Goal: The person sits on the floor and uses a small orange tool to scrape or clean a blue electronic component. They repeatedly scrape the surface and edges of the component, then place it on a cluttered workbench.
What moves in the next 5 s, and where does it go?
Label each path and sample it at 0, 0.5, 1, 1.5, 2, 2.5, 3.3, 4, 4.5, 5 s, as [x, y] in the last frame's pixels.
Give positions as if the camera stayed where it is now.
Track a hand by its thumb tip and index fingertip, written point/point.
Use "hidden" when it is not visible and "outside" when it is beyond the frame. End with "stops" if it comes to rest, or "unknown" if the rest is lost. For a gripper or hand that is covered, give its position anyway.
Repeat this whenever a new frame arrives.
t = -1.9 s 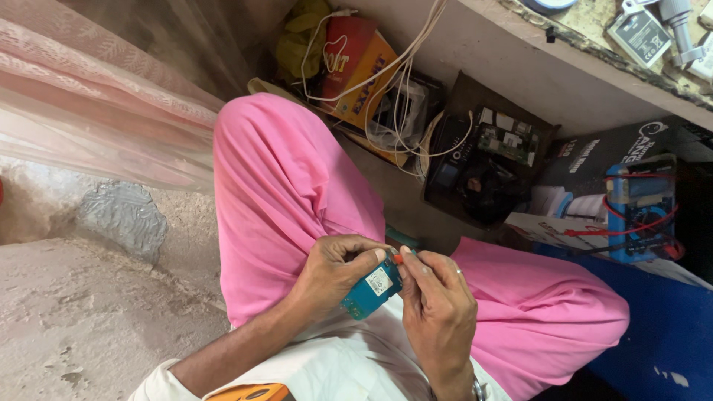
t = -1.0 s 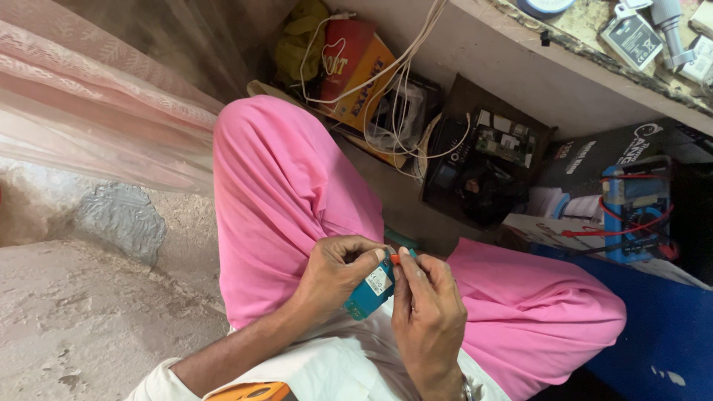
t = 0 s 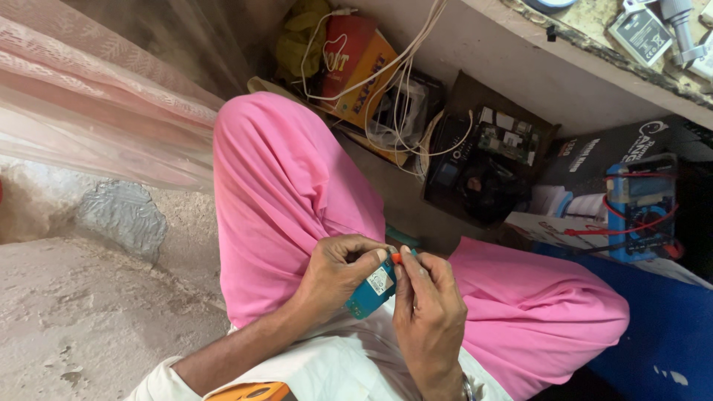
orange utility knife: [397, 258] [394, 259] [393, 261] [424, 271] [431, 263] [432, 266] [434, 262] [434, 264] [441, 259] [397, 258]
left hand: [381, 254]/[392, 253] [382, 253]/[391, 253] [381, 253]/[388, 253] [381, 256]/[389, 254] [383, 265]/[386, 263] [385, 264]/[387, 254] [363, 243]/[361, 228] [383, 253]/[385, 261] [381, 252]/[386, 257] [378, 252]/[382, 253]
right hand: [399, 269]/[406, 249] [396, 269]/[403, 249] [395, 274]/[397, 253] [403, 266]/[414, 246] [402, 260]/[396, 257] [399, 257]/[394, 257] [403, 254]/[398, 257] [406, 253]/[398, 256] [423, 251]/[424, 234] [397, 266]/[406, 251]

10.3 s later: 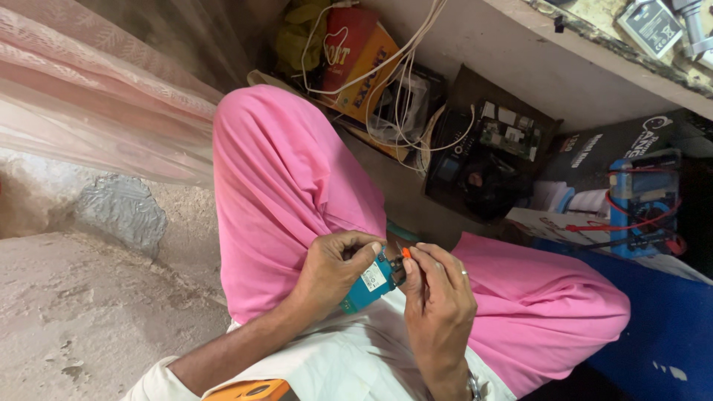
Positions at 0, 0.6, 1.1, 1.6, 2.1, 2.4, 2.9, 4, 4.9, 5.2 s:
orange utility knife: [405, 254] [399, 255] [398, 255] [397, 254] [400, 254] [398, 254] stops
right hand: [407, 260]/[416, 250] [401, 261]/[408, 252] [398, 260]/[407, 251] [399, 260]/[407, 251] [400, 260]/[408, 251] [400, 262]/[408, 252] [396, 263]/[404, 253] stops

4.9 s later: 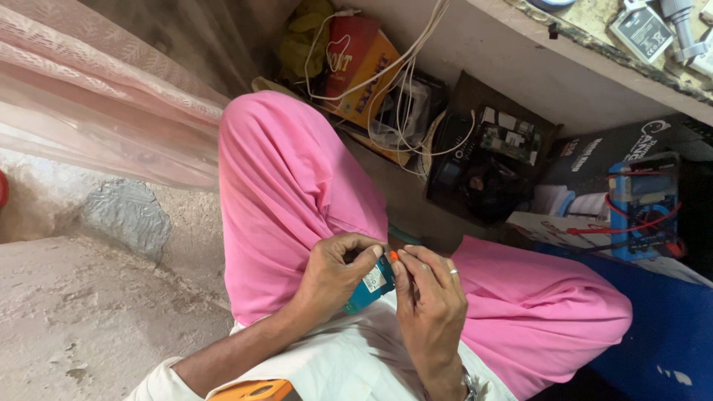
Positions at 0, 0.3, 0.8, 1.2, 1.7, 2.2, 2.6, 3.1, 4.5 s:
blue circuit board: [372, 284] [372, 284] [377, 283] [388, 301] [391, 305] [389, 303] [388, 299] [408, 200] outside
orange utility knife: [394, 256] [395, 256] [444, 279] [449, 278] [452, 279] [452, 279] [452, 282] [523, 241] outside
left hand: [377, 251]/[383, 252] [376, 252]/[384, 252] [379, 247]/[386, 254] [385, 261]/[393, 263] [385, 264]/[392, 264] [385, 265]/[393, 265] [384, 266]/[392, 265] [391, 183]/[400, 177] outside
right hand: [395, 264]/[404, 254] [395, 264]/[404, 254] [408, 265]/[411, 246] [416, 263]/[417, 244] [418, 265]/[419, 245] [416, 265]/[420, 244] [418, 268]/[420, 247] [496, 216]/[521, 181] outside

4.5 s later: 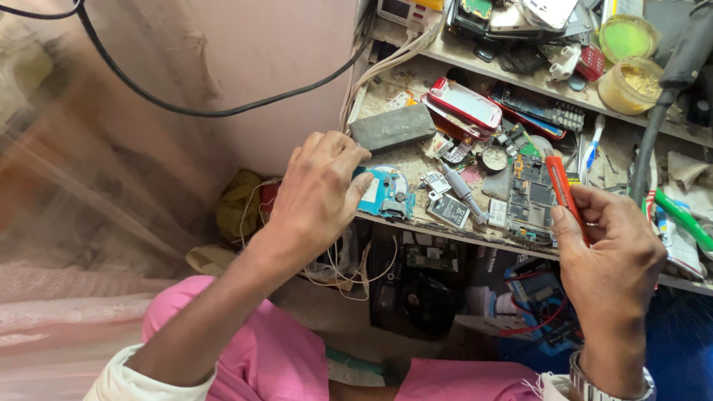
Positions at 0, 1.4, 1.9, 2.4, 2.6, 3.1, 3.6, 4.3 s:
blue circuit board: [377, 192] [358, 188] stops
orange utility knife: [565, 198] [531, 262] [544, 197] [535, 173] [535, 174] [545, 173] [550, 197] [480, 230]
left hand: [369, 180]/[367, 155] [493, 228]/[496, 226] [485, 247]/[462, 243] [526, 234]/[478, 188] [527, 234]/[479, 191] [521, 236]/[472, 201] [427, 198]/[401, 163] [331, 187]/[315, 186]
right hand: [559, 210]/[574, 200] [550, 288]/[547, 261] [555, 216]/[562, 193] [540, 180]/[547, 166] [537, 178]/[545, 167] [555, 179]/[562, 168] [556, 208]/[569, 188] [474, 255]/[470, 236]

